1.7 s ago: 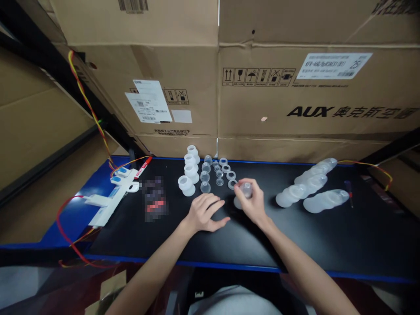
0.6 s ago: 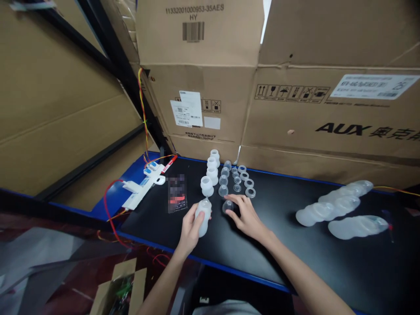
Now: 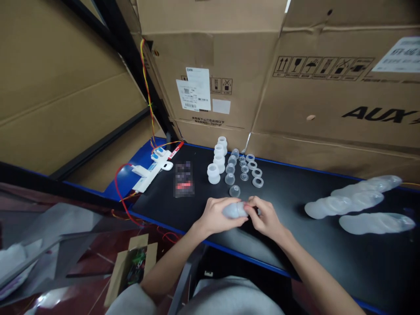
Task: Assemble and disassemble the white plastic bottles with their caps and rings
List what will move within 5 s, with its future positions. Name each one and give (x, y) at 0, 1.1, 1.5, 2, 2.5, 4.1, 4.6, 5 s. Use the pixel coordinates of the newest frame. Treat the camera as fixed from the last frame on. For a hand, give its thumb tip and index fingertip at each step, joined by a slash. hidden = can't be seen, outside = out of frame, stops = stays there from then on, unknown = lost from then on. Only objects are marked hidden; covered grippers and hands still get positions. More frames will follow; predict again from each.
white plastic bottle: (234, 210) (214, 205) (222, 208) (221, 221) (218, 258) (210, 187) stops
translucent screw ring: (242, 209) (219, 201) (229, 207) (230, 222) (267, 279) (259, 189) stops
clear silicone nipple: (249, 208) (245, 180) (247, 184) stops
left hand: (244, 219)/(241, 204) (219, 206)/(218, 198) (228, 212)/(226, 203) (229, 228)/(224, 215) (211, 255)/(220, 248) unknown
right hand: (245, 206)/(250, 215) (246, 185)/(244, 179) (229, 211)/(228, 200) (232, 230)/(232, 218) (264, 289)/(272, 260) unknown

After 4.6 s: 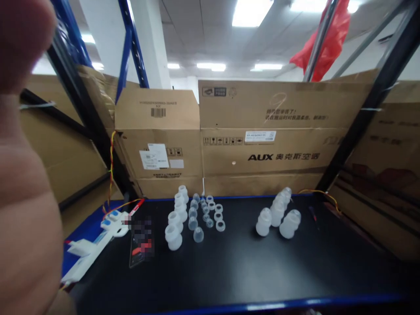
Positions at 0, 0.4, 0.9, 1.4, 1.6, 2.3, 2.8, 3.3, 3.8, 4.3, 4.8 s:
white plastic bottle: (264, 223) (264, 223) (257, 222) (239, 251) (238, 253) (234, 241) (232, 234) stops
clear dome cap: (266, 214) (266, 214) (260, 211) (247, 224) (264, 205) hidden hidden hidden hidden (243, 206) (244, 208)
translucent screw ring: hidden hidden hidden (244, 236) (242, 240) (236, 235) (232, 228) stops
clear silicone nipple: hidden hidden hidden hidden (244, 233) (236, 233) (232, 226) stops

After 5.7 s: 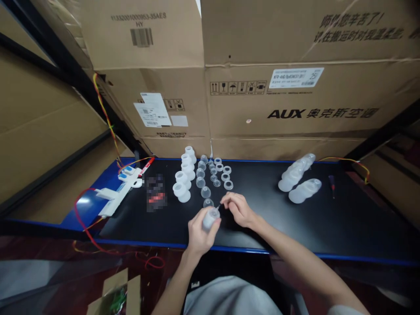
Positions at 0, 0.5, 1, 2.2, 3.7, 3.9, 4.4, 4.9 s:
white plastic bottle: (210, 220) (219, 225) (210, 218) hidden (184, 203) stops
white plastic bottle: (289, 181) (289, 181) (289, 181) (289, 181) hidden (283, 177) (252, 187) (243, 195)
translucent screw ring: (213, 214) (222, 222) (213, 214) hidden (229, 194) stops
clear silicone nipple: (216, 209) (232, 213) (220, 192) stops
left hand: (218, 219)/(216, 211) (230, 226)/(225, 216) (217, 222)/(215, 211) unknown
right hand: (225, 203)/(220, 204) (229, 195)/(238, 210) (220, 195)/(218, 190) (214, 256)/(211, 257) (273, 168)/(278, 159) (279, 170)/(282, 160) (253, 174)/(255, 169) (257, 175)/(251, 172)

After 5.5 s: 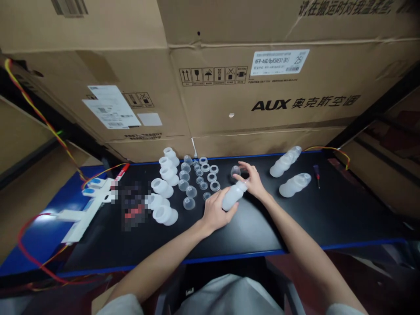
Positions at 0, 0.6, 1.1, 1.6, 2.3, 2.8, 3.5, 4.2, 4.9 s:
white plastic bottle: (232, 197) (229, 196) (227, 193) (228, 197) (229, 168) (231, 168) (228, 166) stops
translucent screw ring: (240, 188) (237, 187) (236, 184) (237, 188) (253, 171) hidden hidden hidden hidden
clear silicone nipple: (244, 184) (243, 181) (242, 178) (244, 183) (250, 171) (251, 170) hidden hidden hidden
left hand: (236, 204)/(233, 188) (231, 202)/(229, 186) (232, 201)/(232, 197) (233, 203)/(230, 188) (234, 174)/(228, 168) (235, 173)/(229, 167) (253, 213)/(261, 205) (253, 212)/(256, 204) (253, 211)/(256, 203)
right hand: (234, 173)/(237, 164) (235, 190)/(243, 188) (242, 185)/(237, 170) (242, 189)/(237, 180) (250, 169)/(247, 170) (256, 168)/(252, 168) (249, 165)/(253, 170) (251, 166)/(249, 165) (247, 172)/(245, 160)

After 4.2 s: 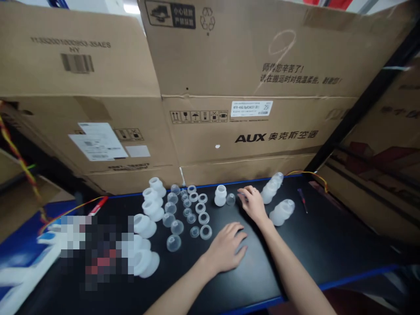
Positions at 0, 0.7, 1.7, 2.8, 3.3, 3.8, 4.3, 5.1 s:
white plastic bottle: (281, 214) (281, 214) (238, 233) (227, 242) (224, 242) (219, 237) (220, 238) (217, 234)
clear dome cap: (289, 207) (289, 207) (240, 214) (226, 208) stops
translucent screw ring: hidden hidden hidden (237, 234) (235, 234) (230, 226) (231, 228) (228, 224)
clear silicone nipple: hidden hidden hidden (243, 231) (242, 228) (234, 220) (235, 206) (234, 206)
left hand: (244, 247)/(246, 236) (244, 246)/(247, 235) (242, 241)/(238, 234) (228, 256)/(226, 235) (227, 256)/(223, 234) (223, 247)/(219, 229) (223, 248)/(220, 228) (222, 245)/(218, 227)
right hand: (239, 193)/(237, 192) (235, 201)/(233, 187) (234, 203)/(239, 216) (222, 210)/(222, 201) (237, 198)/(236, 202) (229, 215)/(240, 227) (233, 204)/(237, 205) (225, 231)/(228, 223)

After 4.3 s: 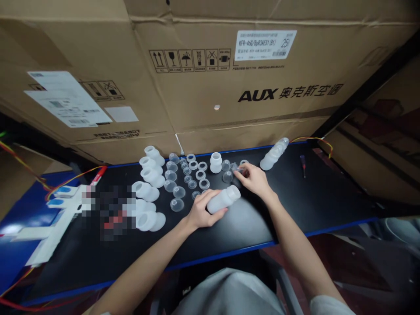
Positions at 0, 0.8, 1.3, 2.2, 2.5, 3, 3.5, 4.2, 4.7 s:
white plastic bottle: (222, 200) (220, 198) (221, 204) (218, 193) (216, 179) (215, 175) stops
white plastic bottle: (270, 159) (270, 159) (270, 159) (270, 159) (271, 158) (271, 160) (226, 199) (226, 214) (229, 217)
clear dome cap: hidden hidden hidden hidden (280, 148) (279, 153) (232, 191) (232, 188) (232, 184)
translucent screw ring: (233, 192) (230, 189) (235, 190) (247, 171) stops
left hand: (225, 209)/(223, 193) (224, 206)/(220, 192) (216, 196)/(229, 214) (220, 196)/(218, 186) (217, 183)/(215, 174) (222, 182)/(209, 163) (235, 205)/(229, 195) (229, 204)/(233, 204) (242, 213)/(235, 212)
right hand: (235, 171)/(239, 172) (227, 195)/(230, 188) (240, 196)/(228, 182) (249, 175)/(248, 159) (268, 156)/(276, 146) (271, 156)/(284, 150) (228, 202)/(224, 188) (233, 192)/(232, 182) (231, 202)/(246, 203)

